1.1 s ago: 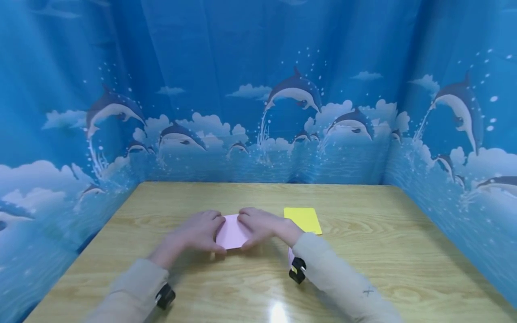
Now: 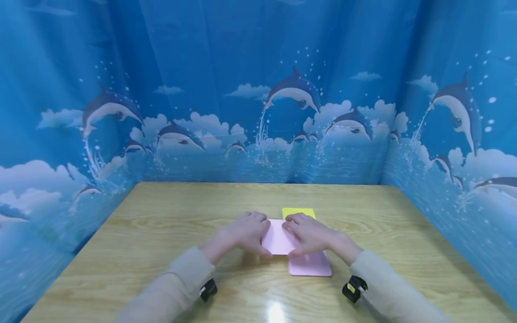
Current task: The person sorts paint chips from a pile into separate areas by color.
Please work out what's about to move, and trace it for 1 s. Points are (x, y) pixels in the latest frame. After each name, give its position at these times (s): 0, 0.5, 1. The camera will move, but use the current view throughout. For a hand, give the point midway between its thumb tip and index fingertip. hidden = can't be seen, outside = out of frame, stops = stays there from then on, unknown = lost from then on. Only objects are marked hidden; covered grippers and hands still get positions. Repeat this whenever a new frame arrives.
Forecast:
pink paint chip: (279, 237) (297, 245) (306, 254)
left hand: (269, 242) (288, 248) (295, 259)
right hand: (285, 240) (303, 247) (312, 256)

